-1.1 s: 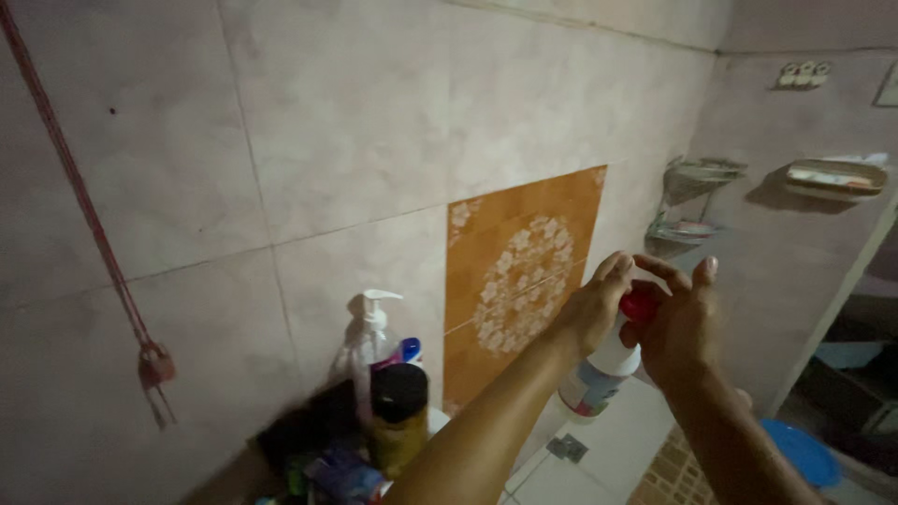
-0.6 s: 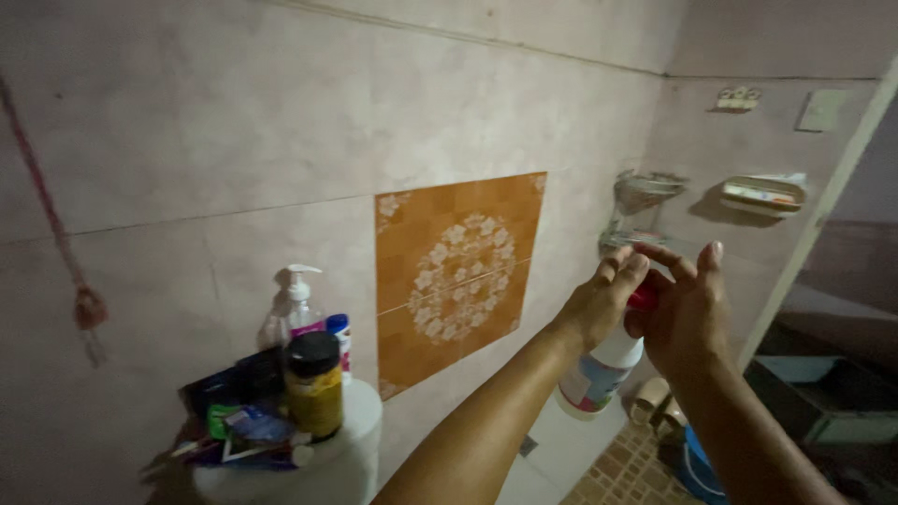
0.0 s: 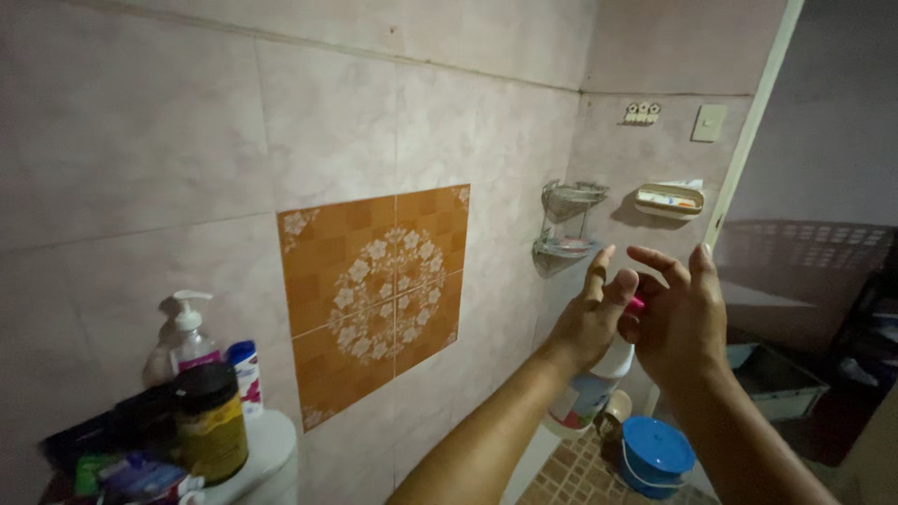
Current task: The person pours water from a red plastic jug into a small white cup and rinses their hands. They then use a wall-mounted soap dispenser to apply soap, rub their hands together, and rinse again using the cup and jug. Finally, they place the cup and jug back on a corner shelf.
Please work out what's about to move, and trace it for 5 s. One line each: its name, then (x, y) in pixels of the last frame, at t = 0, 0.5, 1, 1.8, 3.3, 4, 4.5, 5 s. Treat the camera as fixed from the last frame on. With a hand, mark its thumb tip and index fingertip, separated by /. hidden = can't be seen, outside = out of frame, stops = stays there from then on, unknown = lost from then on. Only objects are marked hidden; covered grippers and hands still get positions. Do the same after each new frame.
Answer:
white bleach bottle with pink cap: (598, 376) (634, 360) (633, 312) (635, 255) (590, 190) (586, 177) (586, 187) (587, 187)
left hand: (628, 269)/(605, 246) (659, 247)/(638, 237) (653, 213)/(637, 214) (643, 189)/(636, 192) (597, 141)/(598, 145) (595, 132)/(598, 134) (595, 143)/(598, 144) (596, 148)/(598, 145)
right hand: (705, 246)/(632, 250) (744, 243)/(668, 244) (746, 216)/(688, 216) (692, 204)/(655, 204) (618, 161)/(601, 163) (611, 155)/(600, 155) (610, 167)/(597, 167) (607, 169)/(598, 170)

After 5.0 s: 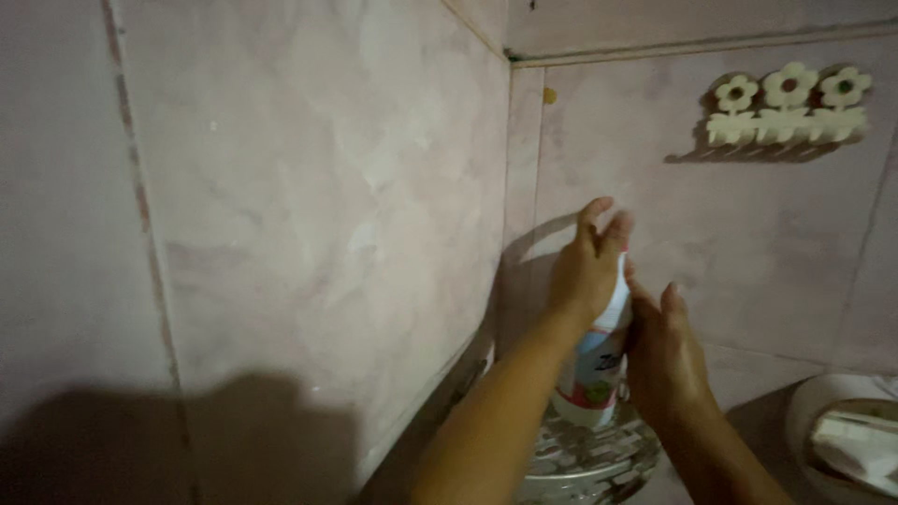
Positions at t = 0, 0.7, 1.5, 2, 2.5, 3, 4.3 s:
white bleach bottle with pink cap: (600, 341) (595, 336) (674, 317) stops
left hand: (623, 212)/(606, 198) (596, 257)/(575, 238) (675, 272)/(632, 215) unknown
right hand: (673, 282)/(616, 274) (677, 284)/(621, 277) (821, 324)/(664, 259) unknown

